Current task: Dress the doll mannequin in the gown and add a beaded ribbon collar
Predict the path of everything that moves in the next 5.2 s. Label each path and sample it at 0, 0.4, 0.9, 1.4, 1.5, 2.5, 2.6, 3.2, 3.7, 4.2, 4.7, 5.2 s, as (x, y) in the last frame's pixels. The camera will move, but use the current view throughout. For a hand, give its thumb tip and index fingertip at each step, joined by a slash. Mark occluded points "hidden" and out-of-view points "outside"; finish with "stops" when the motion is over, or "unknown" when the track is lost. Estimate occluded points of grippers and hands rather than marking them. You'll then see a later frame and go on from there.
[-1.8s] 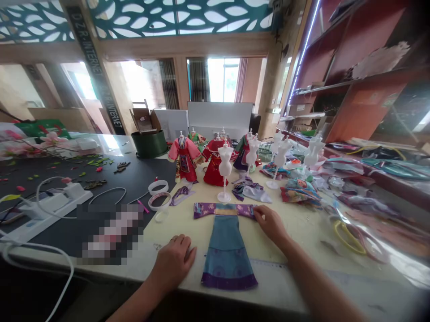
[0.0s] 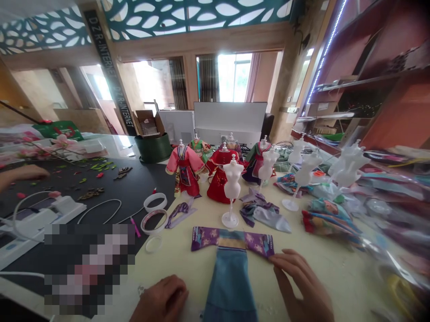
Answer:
teal doll gown with purple floral sleeves: (230, 273) (230, 273) (233, 269) (233, 275) (233, 275) (224, 272) (217, 239) (203, 276) (217, 281) (218, 281) (216, 285) (218, 289)
left hand: (186, 283)/(185, 293) (211, 228)/(214, 231) (215, 232)/(218, 234) (215, 236)/(222, 236) (218, 233)/(221, 236) (208, 219)/(207, 216) (190, 218)/(188, 212) unknown
right hand: (278, 269)/(270, 262) (265, 241)/(260, 241) (250, 235)/(246, 235) (252, 235)/(248, 238) (250, 232)/(248, 235) (253, 228)/(250, 226) (253, 244)/(248, 244) (218, 257)/(218, 263) (234, 239)/(227, 238) (232, 237)/(227, 230) (223, 245)/(218, 242) (218, 247)/(223, 250)

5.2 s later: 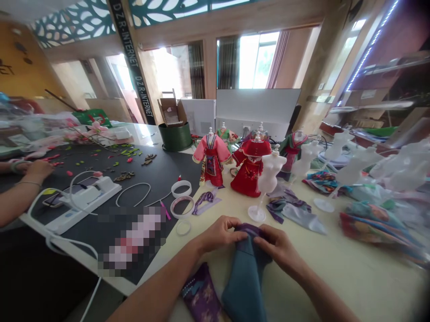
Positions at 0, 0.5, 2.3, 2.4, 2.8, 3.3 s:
teal doll gown with purple floral sleeves: (243, 277) (257, 276) (255, 256) (253, 255) (250, 249) (253, 244)
left hand: (250, 236)/(249, 237) (254, 252)/(254, 246) (255, 240)/(259, 235) (253, 234)/(257, 231) (255, 239)/(259, 231) (252, 231)/(257, 223)
right hand: (252, 238)/(256, 242) (265, 233)/(257, 233) (264, 229)/(256, 228) unknown

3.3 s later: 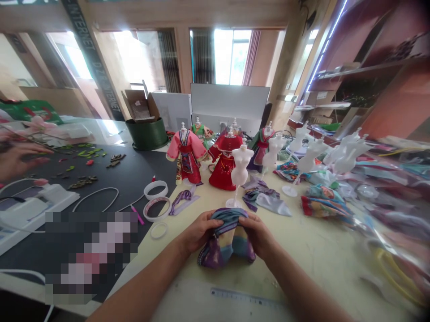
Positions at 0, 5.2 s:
teal doll gown with purple floral sleeves: (228, 235) (248, 162)
right hand: (239, 219)/(234, 215) (254, 175)/(256, 170)

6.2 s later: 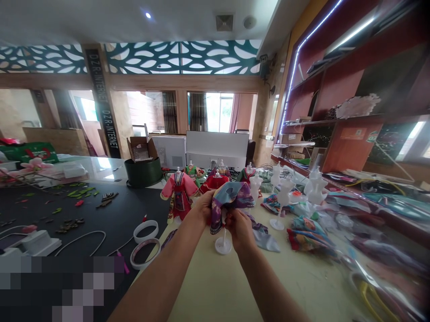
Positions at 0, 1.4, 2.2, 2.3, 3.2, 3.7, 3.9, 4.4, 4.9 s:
teal doll gown with purple floral sleeves: (230, 201) (229, 208) (230, 204) (230, 204) (229, 209) (228, 211) (230, 211) (234, 210) (236, 213)
small white doll mannequin: (225, 217) (227, 214) (227, 214) (227, 214) (231, 212) (230, 212) (231, 212) (233, 213) (234, 214)
left hand: (224, 184)/(229, 186) (204, 199)/(202, 197) (217, 183)/(220, 182) (218, 183)/(221, 183) (230, 185)/(231, 186) (229, 191)/(229, 187) (230, 192)/(229, 187) (232, 194)/(233, 193) (235, 194)/(237, 191)
right hand: (230, 210)/(232, 215) (249, 212)/(254, 204) (251, 192)/(246, 184) (251, 192)/(246, 185) (234, 224)/(234, 228) (235, 228)/(234, 224) (242, 219)/(240, 214) (268, 183)/(265, 189) (255, 211)/(253, 210)

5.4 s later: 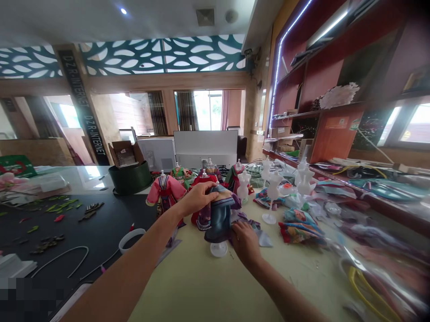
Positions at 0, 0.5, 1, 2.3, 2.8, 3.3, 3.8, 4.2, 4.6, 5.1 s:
left hand: (220, 194)/(223, 188) (216, 202)/(215, 189) (197, 206)/(198, 199) (184, 197)/(184, 195) (184, 198)/(187, 196) (188, 199)/(189, 197) (189, 193)/(188, 188) (189, 198)/(188, 194) (205, 234)/(204, 233) (227, 217)/(218, 213)
right hand: (233, 231)/(231, 237) (235, 248)/(232, 253) (235, 252)/(232, 255) (249, 198)/(247, 200) (256, 197)/(250, 199) (251, 205)/(248, 206) (253, 203)/(252, 204) (252, 208)/(250, 208) (232, 243)/(232, 240) (233, 246)/(231, 250)

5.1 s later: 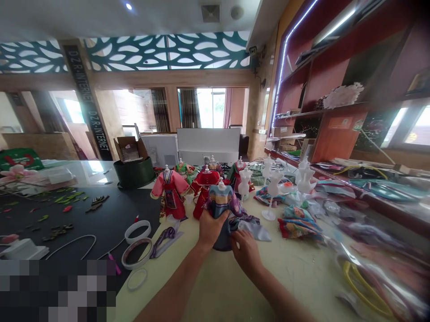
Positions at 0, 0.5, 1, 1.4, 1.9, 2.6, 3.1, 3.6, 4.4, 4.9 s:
left hand: (228, 210)/(219, 206) (226, 209)/(221, 208) (231, 215)/(220, 205) (228, 213)/(224, 212) (228, 213)/(225, 214) (228, 214)/(225, 215) (224, 219)/(219, 212) (210, 223)/(211, 219) (211, 234)/(209, 232) (190, 210)/(194, 217)
right hand: (233, 237)/(230, 241) (235, 239)/(233, 244) (234, 240)/(232, 245) (234, 241)/(232, 247) (230, 239)/(232, 243) (231, 224)/(228, 228) (234, 229)/(233, 230) (233, 226)/(229, 228) (234, 223)/(231, 222) (246, 209)/(241, 212)

